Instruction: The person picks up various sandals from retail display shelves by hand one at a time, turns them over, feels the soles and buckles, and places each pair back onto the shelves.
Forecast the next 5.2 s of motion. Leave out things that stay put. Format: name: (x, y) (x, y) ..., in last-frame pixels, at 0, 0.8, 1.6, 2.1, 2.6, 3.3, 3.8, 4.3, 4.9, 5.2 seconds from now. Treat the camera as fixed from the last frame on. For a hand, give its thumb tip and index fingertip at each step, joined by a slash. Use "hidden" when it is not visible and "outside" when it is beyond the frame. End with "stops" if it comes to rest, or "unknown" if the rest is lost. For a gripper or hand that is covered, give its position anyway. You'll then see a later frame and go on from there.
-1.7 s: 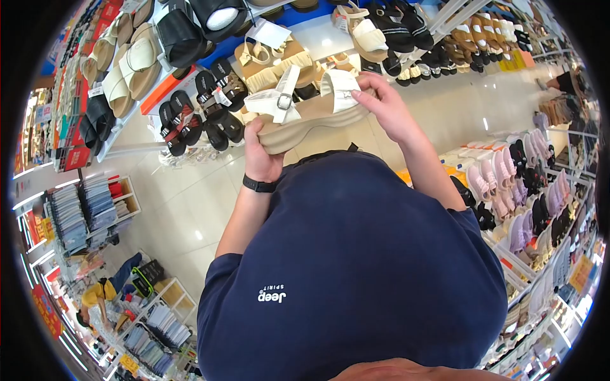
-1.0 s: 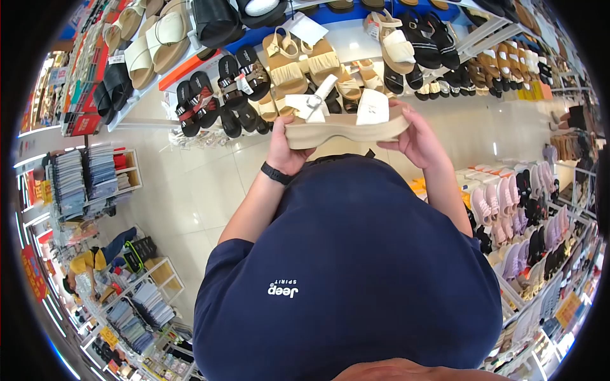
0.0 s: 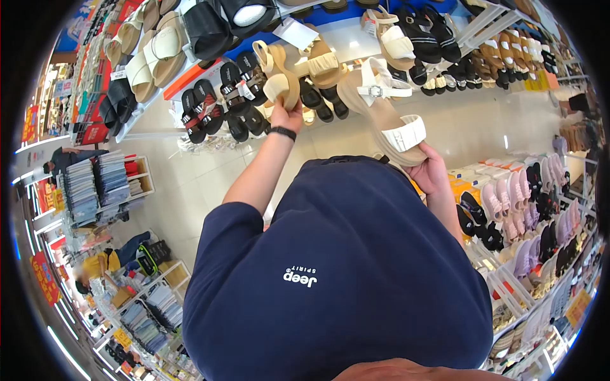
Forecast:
cream platform sandal with silver buckle: (383, 114) (420, 89) (423, 92) (413, 95) (407, 93) (396, 94) (351, 91) (358, 90) (362, 92) (365, 93)
cream platform sandal with ruched strap: (277, 76) (250, 123) (288, 119) (254, 134) (236, 138) (248, 131) (274, 117) (274, 115) (273, 122) (271, 126)
left hand: (278, 96)/(285, 92) (274, 143)/(304, 150) (291, 150)/(318, 163) (281, 139)/(322, 166) (277, 138)/(319, 166) (279, 137)/(331, 156) (313, 155)/(327, 160) (311, 150)/(332, 139) (306, 156)/(327, 145) (301, 158)/(323, 146)
right hand: (422, 143)/(407, 135) (404, 130)/(400, 144) (410, 137)/(408, 169) (399, 144)/(400, 176) (395, 143)/(398, 175) (390, 137)/(386, 173) (367, 139)/(354, 139) (376, 137)/(361, 136) (376, 140)/(362, 141) (380, 139)/(366, 141)

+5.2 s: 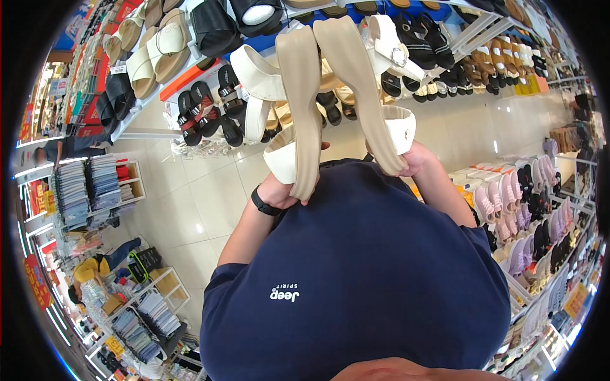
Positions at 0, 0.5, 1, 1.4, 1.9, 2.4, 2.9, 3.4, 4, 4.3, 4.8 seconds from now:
cream platform sandal with silver buckle: (367, 95) (378, 92) (387, 93) (388, 101) (370, 98) (342, 87) (345, 86) (352, 89) (374, 98) (374, 89) (354, 60)
cream platform sandal with ruched strap: (296, 111) (293, 114) (293, 117) (291, 124) (284, 123) (293, 104) (301, 98) (299, 106) stops
left hand: (307, 155)/(328, 145) (296, 156)/(311, 139) (295, 157)/(295, 130) (286, 169)/(292, 139) (288, 160)/(302, 142) (307, 147)/(329, 148) (317, 144)/(334, 149) (324, 153)/(343, 153) (304, 142)/(303, 129) (307, 136)/(305, 128) (314, 132)/(306, 125)
right hand: (382, 139)/(368, 141) (402, 135)/(384, 133) (406, 121)/(389, 110) (407, 132)/(391, 122) (388, 135)/(373, 135) (356, 130)/(340, 137) (356, 132)/(342, 145) (355, 139)/(335, 137) (391, 129)/(382, 118) (392, 113)/(385, 109) (372, 75)/(368, 78)

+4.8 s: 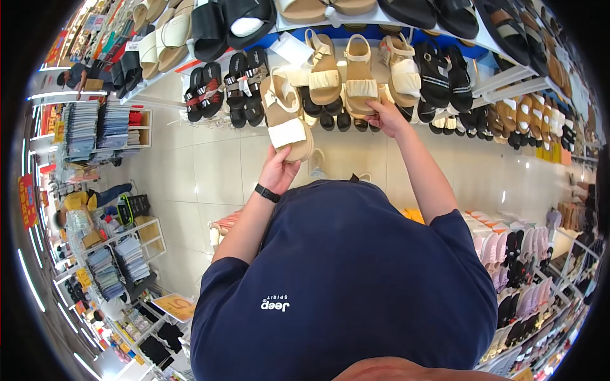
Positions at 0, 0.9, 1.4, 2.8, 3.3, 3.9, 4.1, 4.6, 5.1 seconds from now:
cream platform sandal with ruched strap: (286, 116) (292, 79) stops
left hand: (286, 147)/(284, 138) (285, 96)/(284, 90) (282, 96)/(285, 95) (248, 181)/(244, 177) (224, 178)/(222, 174) (199, 185)/(199, 183) (204, 173)/(205, 170) (204, 176)/(204, 173) (202, 171)/(202, 168)
right hand: (368, 101)/(366, 102) (378, 193)/(384, 195) (368, 173)/(369, 175) (265, 365)/(261, 360) (148, 307)/(142, 300) (193, 201)/(197, 204) (288, 197)/(287, 200) (309, 237)/(315, 238) (300, 223)/(304, 224)

